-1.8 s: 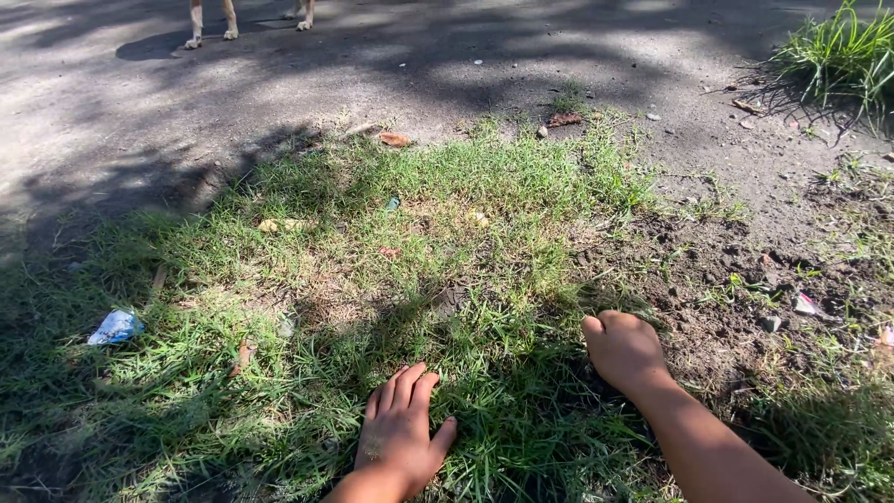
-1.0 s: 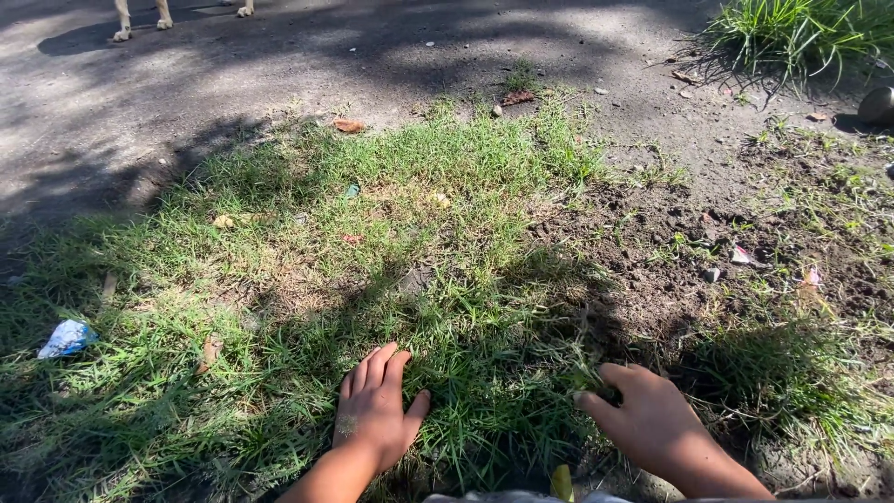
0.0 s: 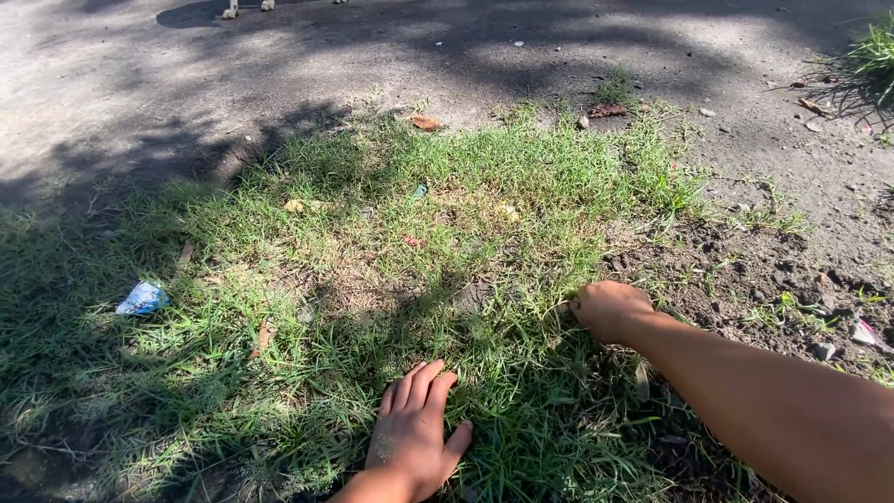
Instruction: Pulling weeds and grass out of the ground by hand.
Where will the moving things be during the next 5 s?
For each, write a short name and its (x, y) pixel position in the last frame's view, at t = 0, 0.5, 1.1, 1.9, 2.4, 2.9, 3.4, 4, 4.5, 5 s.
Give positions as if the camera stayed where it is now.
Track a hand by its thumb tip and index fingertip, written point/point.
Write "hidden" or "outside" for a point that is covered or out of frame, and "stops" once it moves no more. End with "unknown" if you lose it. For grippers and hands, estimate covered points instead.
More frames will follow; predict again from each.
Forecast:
bunch of grass and weeds: (566, 307) (565, 317) (609, 360) (588, 290) (566, 324) (607, 313) (613, 315) (600, 324) (642, 386) (635, 350)
right hand: (578, 305)/(597, 319) (566, 312)/(587, 327) (612, 379)/(623, 372) (607, 274)/(611, 302) (587, 332)/(583, 311) (633, 308)/(640, 313) (633, 322)/(640, 317) (608, 332)/(627, 330) (676, 403)/(689, 382) (642, 371)/(663, 358)

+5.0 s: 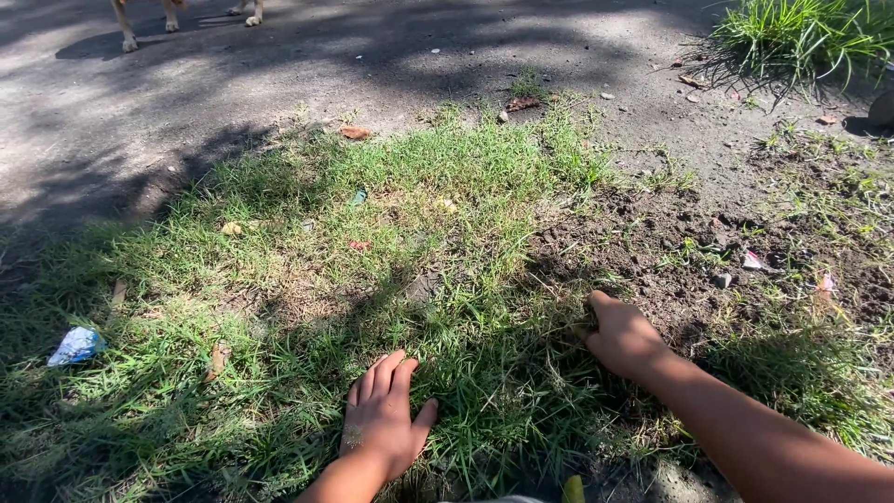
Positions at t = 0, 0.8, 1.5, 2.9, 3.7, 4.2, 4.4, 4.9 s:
bunch of grass and weeds: (571, 313) (566, 289) (566, 260) (601, 235) (548, 389) (526, 349) (523, 351) (505, 349)
right hand: (580, 330)/(596, 316) (583, 301)/(591, 294) (587, 262)/(600, 253) (621, 238)/(633, 244) (585, 392)/(563, 352) (548, 346)/(552, 331) (545, 355)/(550, 348) (522, 348)/(530, 347)

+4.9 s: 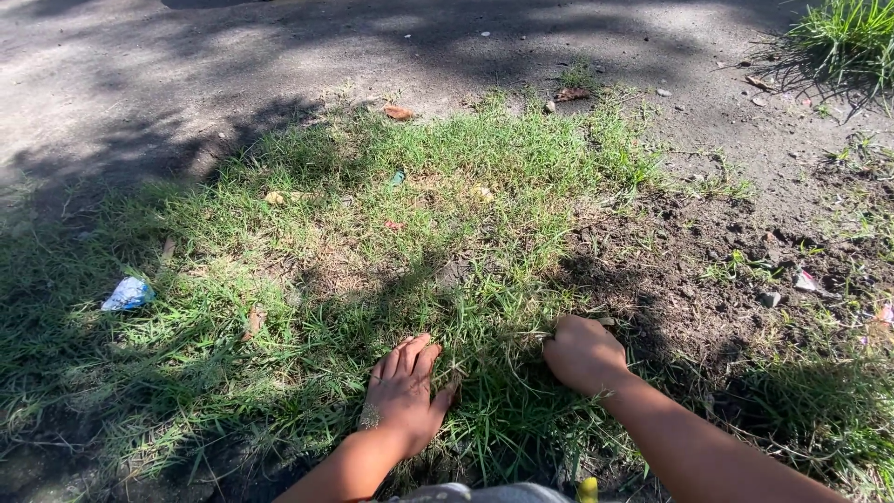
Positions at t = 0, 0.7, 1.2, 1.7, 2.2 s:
bunch of grass and weeds: (534, 342) (540, 325) (518, 296) (511, 299) (500, 369)
right hand: (551, 344)/(559, 344) (570, 336)/(541, 304) (543, 296)/(522, 264) (541, 298)/(536, 299) (538, 367)/(532, 357)

